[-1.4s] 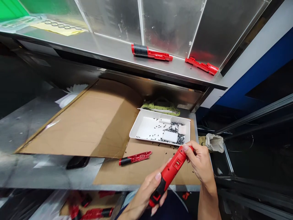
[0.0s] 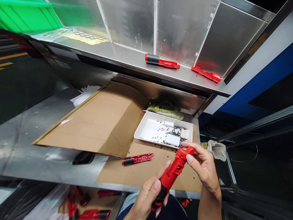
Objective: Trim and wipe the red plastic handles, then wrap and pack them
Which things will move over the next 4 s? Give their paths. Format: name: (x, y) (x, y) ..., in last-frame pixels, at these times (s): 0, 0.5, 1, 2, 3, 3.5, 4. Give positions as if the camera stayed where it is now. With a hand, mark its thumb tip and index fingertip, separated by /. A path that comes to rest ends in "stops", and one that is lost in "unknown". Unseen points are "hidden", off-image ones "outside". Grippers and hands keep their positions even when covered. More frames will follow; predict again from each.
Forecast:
red plastic handle with black grip: (172, 175) (172, 176) (171, 175) (171, 172) (170, 171) (167, 171) (171, 177)
left hand: (160, 177)/(169, 162) (160, 175)/(171, 162) (163, 173)/(172, 163) (162, 170)/(176, 163) (161, 168)/(174, 161) (161, 164)/(177, 176) (163, 172)/(170, 168)
right hand: (185, 156)/(180, 146) (189, 157)/(183, 145) (185, 149)/(180, 145) (186, 148)/(179, 147) (198, 139)/(186, 147) (196, 136)/(187, 142) (187, 132)/(180, 136)

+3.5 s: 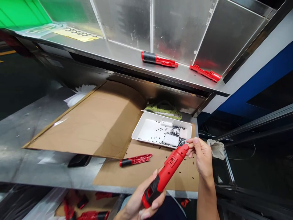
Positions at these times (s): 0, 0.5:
red plastic handle with black grip: (165, 174) (169, 180)
left hand: (158, 168)/(175, 179) (161, 176)/(169, 169)
right hand: (195, 138)/(185, 144) (185, 133)/(178, 137)

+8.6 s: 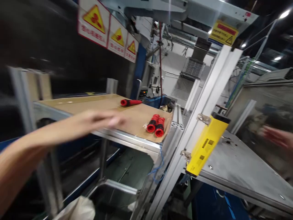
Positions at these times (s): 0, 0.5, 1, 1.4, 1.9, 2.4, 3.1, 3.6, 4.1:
red plastic handle with black grip: (131, 103) (127, 102) (113, 191) hidden hidden hidden hidden hidden hidden

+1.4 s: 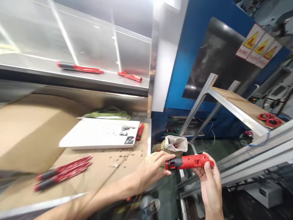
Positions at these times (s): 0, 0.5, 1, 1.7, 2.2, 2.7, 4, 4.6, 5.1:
red plastic handle with black grip: (189, 162) (123, 177) (28, 199) (48, 174) (54, 167) (60, 160) hidden (65, 152) (59, 154)
left hand: (171, 172)/(175, 159) (96, 189)/(122, 161) (35, 163)/(60, 183) (52, 144)/(74, 159) (61, 140)/(73, 155) (71, 137)/(77, 151) unknown
right hand: (207, 161)/(204, 155) (139, 177)/(137, 173) (37, 171)/(51, 167) (54, 149)/(59, 152) (64, 144)/(65, 146) (65, 137)/(69, 144) (101, 123)/(103, 124) (66, 136)/(62, 135) (66, 142)/(66, 143)

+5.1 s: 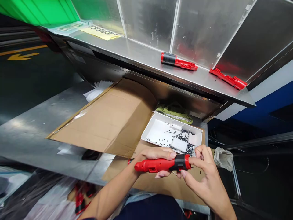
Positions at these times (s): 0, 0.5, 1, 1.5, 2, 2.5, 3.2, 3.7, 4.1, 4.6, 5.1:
red plastic handle with black grip: (163, 164) (164, 169) (165, 173) (162, 170) (174, 157) (161, 162) (176, 168) (178, 173) (181, 176) stops
small metal clippers: (178, 174) (178, 174) (178, 174) (178, 174) (178, 174) (177, 174) (206, 199) (189, 208) (185, 211) (186, 208) outside
left hand: (178, 158)/(181, 174) (183, 162)/(182, 179) (180, 156)/(180, 174) (175, 154)/(175, 179) (157, 151)/(176, 145) (159, 161)/(165, 161) (172, 162)/(182, 163) (175, 169)/(185, 160) (178, 170)/(189, 163) (180, 170)/(189, 160) (181, 167)/(190, 168)
right hand: (182, 169)/(182, 168) (184, 169)/(183, 177) (188, 165)/(188, 167) (199, 160)/(200, 175) (185, 164)/(181, 159) (180, 173)/(178, 172) (203, 207)/(217, 203) (186, 218)/outside outside (182, 215)/outside outside

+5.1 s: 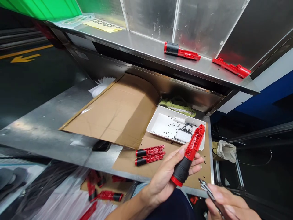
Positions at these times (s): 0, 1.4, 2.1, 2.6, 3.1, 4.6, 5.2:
red plastic handle with black grip: (189, 155) (191, 155) (193, 155) (192, 154) (192, 153) (172, 156) (161, 152)
white sponge block: (184, 136) (184, 136) (184, 136) (184, 136) (184, 136) (184, 136) (182, 130)
small metal clippers: (211, 196) hidden (196, 181) (207, 182) (196, 175) (184, 156) (181, 157)
left hand: (188, 147)/(196, 149) (191, 149)/(199, 146) (195, 150)/(198, 142) (192, 147)/(199, 145) (192, 146)/(198, 142) (168, 150)/(178, 150) (158, 149)/(164, 146)

